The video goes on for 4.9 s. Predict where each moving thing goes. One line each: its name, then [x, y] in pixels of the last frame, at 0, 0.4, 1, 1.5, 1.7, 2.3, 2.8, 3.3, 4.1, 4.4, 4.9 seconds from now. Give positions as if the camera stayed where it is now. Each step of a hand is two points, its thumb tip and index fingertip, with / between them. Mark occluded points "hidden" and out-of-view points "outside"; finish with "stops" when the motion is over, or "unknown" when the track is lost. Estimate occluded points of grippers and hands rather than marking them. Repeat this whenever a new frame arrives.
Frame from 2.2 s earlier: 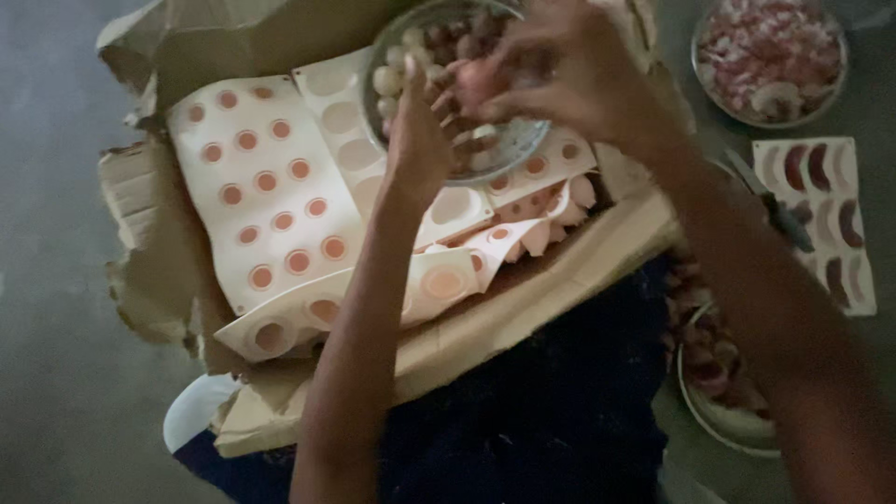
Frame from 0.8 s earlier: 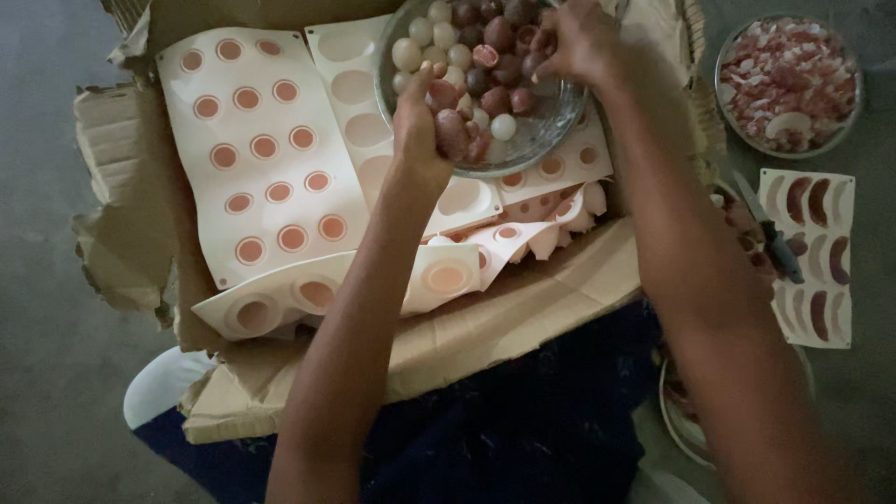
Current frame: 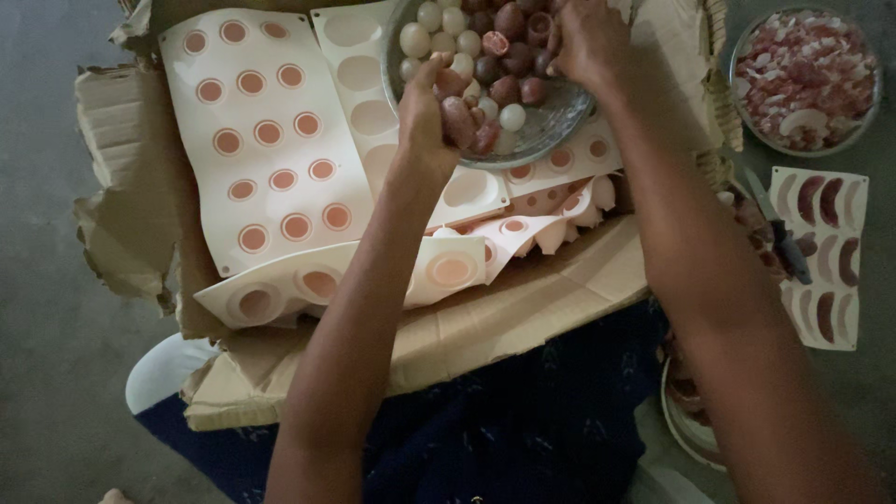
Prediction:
dark red hollow shell: [456, 120] [448, 115] [436, 105] [462, 57] [476, 23] [481, 27] [476, 32] [472, 31] [464, 27] [504, 20] [580, 70]
pinkish red hollow shell: [449, 83] [437, 83] [414, 79] [418, 83] [425, 85] [458, 102] [456, 100] [454, 100] [452, 100] [455, 103] [450, 83]
reddish hollow shell: [552, 38] [557, 40] [571, 45] hidden hidden hidden hidden hidden hidden hidden hidden
left hand: [435, 54]/[451, 57] [419, 58]/[434, 68] [380, 60]/[409, 54] [379, 55]/[413, 46] [381, 57]/[419, 48] [457, 48]/[459, 43] [454, 52]/[459, 42] [451, 47]/[459, 44] [455, 47]/[452, 49] [446, 49]/[458, 47] [437, 53]/[451, 40]
right hand: [552, 61]/[561, 31] [467, 72]/[474, 53] [449, 116]/[450, 91] [485, 26]/[475, 48] outside/[487, 22] outside/[478, 25] [490, 2]/[473, 23] [490, 19]/[481, 25] [472, 64]/[475, 17] [503, 52]/[505, 26] [571, 74]/[582, 43]

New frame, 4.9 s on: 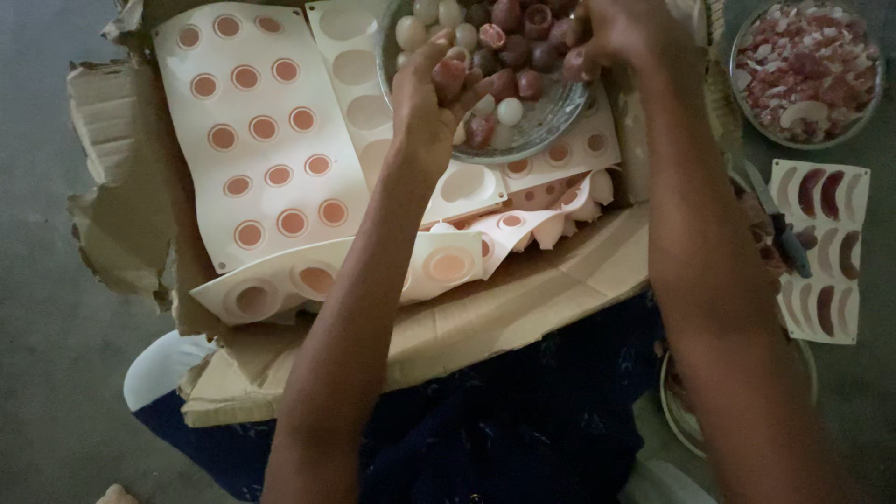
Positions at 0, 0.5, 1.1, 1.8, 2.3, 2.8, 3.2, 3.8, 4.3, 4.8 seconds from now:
pinkish red hollow shell: [448, 77] [453, 73] [456, 72] [472, 43] [558, 83] [556, 95] [553, 96] [579, 63] stops
left hand: [435, 46]/[449, 33] [440, 44]/[454, 33] [440, 48]/[456, 33] [452, 46]/[471, 48] [462, 62]/[465, 58] [463, 65]/[467, 57] [458, 65]/[462, 57] [473, 127]/[460, 112] [452, 138]/[454, 115] [487, 126]/[474, 110]
right hand: [570, 67]/[581, 35] [576, 72]/[579, 41] [575, 71]/[579, 30] [477, 70]/[476, 22] [559, 95]/[564, 66] [557, 104]/[562, 81] [557, 108]/[561, 78] [557, 101]/[560, 76] [561, 86]/[565, 69] [535, 75]/[539, 61]

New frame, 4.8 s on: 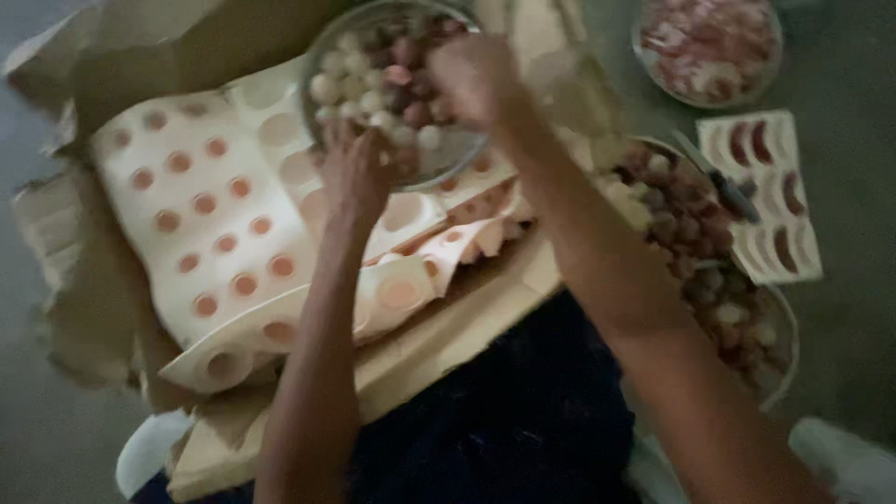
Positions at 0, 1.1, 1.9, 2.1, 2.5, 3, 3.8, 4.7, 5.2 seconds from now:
small white round shell: hidden [391, 128] [389, 126] [380, 121] [372, 115] [373, 115] [370, 112] [382, 116] [384, 118]
left hand: [402, 155]/[384, 145] [409, 144]/[401, 128] [411, 140]/[400, 123] [393, 143]/[391, 125] [382, 140]/[381, 120] [390, 134]/[385, 113] [383, 134]/[383, 114] [397, 133]/[393, 115] [410, 96]/[434, 92]
right hand: [426, 100]/[427, 86] [719, 215]/[728, 191] [710, 199]/[711, 181] [716, 199]/[723, 188] [742, 226]/[751, 212] [679, 342]/[656, 284] [684, 304]/[692, 276] [759, 340]/[778, 315] [729, 202]/[746, 186]

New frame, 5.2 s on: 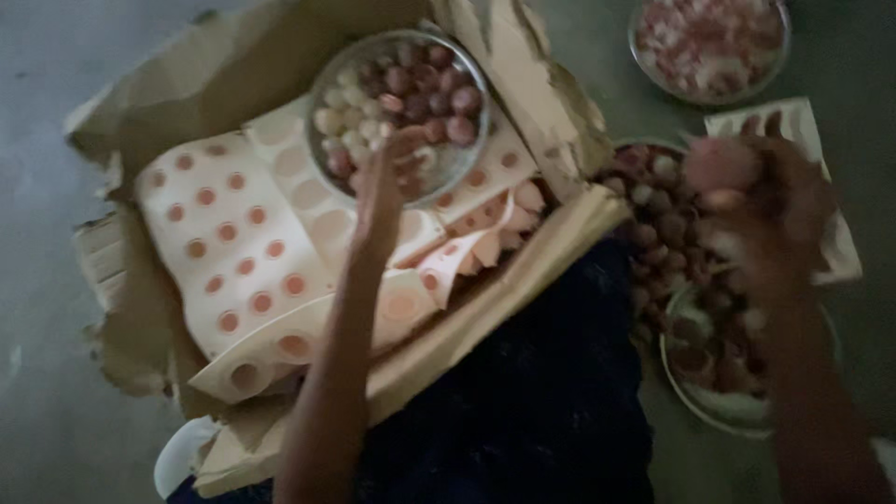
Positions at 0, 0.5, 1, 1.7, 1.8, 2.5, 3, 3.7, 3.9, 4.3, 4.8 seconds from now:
dusty pink round shell: [721, 165] [269, 118] [283, 91] [402, 94] [417, 118] [436, 149] [432, 154] stops
small white round shell: [370, 163] [373, 165] [376, 166] [345, 164] [346, 165] [344, 168] [341, 170] [342, 174] [340, 177] [352, 177] [339, 164]
handful of red shells: hidden hidden [352, 152] [320, 153] [321, 154] [321, 155] [317, 158] [319, 162] [317, 168] [329, 162] [312, 154]
left hand: [387, 141]/[411, 135] [296, 126]/[323, 106] [321, 142]/[349, 136] [282, 145]/[317, 127] [283, 145]/[319, 127] [283, 145]/[316, 128] [280, 148]/[316, 130] [284, 153]/[320, 132] [285, 158]/[320, 140] [301, 154]/[327, 161] [285, 150]/[310, 131]
right hand: [692, 201]/[709, 183] [287, 136]/[305, 120] [307, 103]/[307, 86] [413, 106]/[404, 76] [432, 127]/[418, 102] [447, 153]/[433, 124] [443, 158]/[431, 125] [434, 148]/[419, 132] [433, 158]/[418, 131] [345, 159]/[334, 138] [318, 126]/[314, 120]

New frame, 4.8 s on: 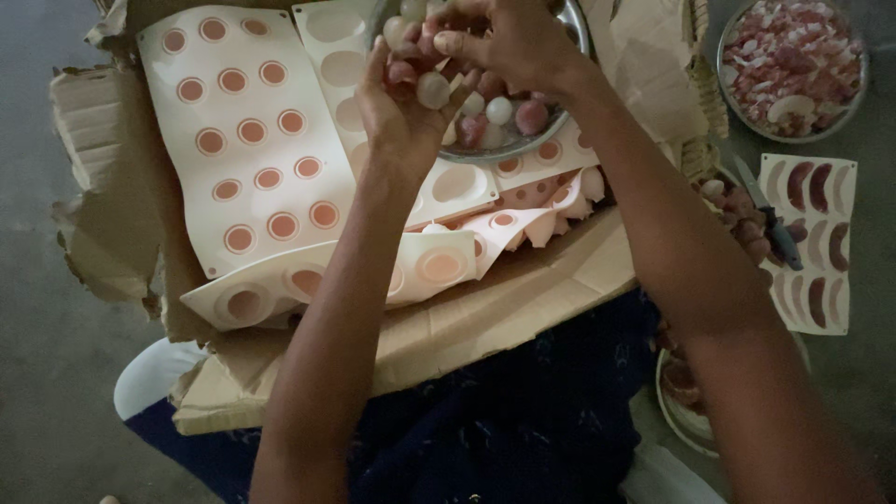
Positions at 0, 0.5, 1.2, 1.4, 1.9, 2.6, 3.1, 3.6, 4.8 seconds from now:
small white round shell: [433, 90] [429, 77] hidden hidden hidden [508, 32] [497, 63] [493, 63] [487, 73]
left hand: [378, 45]/[417, 35] [365, 49]/[395, 24] [362, 44]/[389, 31] [369, 44]/[395, 38] [397, 46]/[418, 43] [400, 47]/[415, 45] [405, 47]/[417, 44] [407, 46]/[413, 41] [403, 54]/[417, 50]
right hand: [440, 37]/[434, 26] [425, 85]/[435, 50] [527, 22]/[538, 20] [552, 23]/[564, 20] [552, 27]/[564, 18] [521, 43]/[527, 26] [506, 70]/[499, 38] [495, 69]/[500, 40] [487, 47]/[495, 27]

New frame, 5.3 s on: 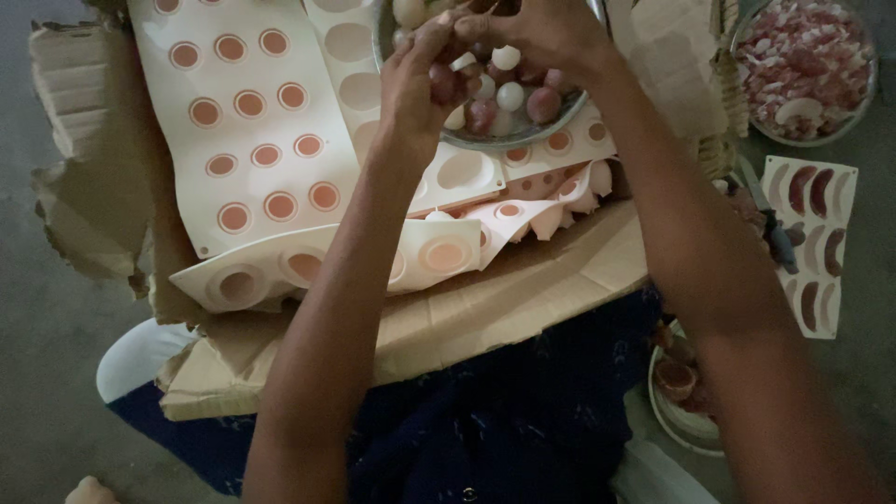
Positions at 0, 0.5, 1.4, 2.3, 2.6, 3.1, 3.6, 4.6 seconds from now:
left hand: [437, 18]/[456, 19] [434, 14]/[447, 27] [436, 14]/[449, 23] [437, 15]/[451, 27] [439, 13]/[452, 28] [427, 7]/[467, 24] [421, 15]/[463, 26] [403, 12]/[457, 21]
right hand: [467, 25]/[477, 18] [522, 103]/[511, 73] [521, 113]/[515, 76] [530, 126]/[514, 86] [527, 125]/[522, 89] [480, 14]/outside [452, 44]/[441, 6] [547, 64]/[540, 37]

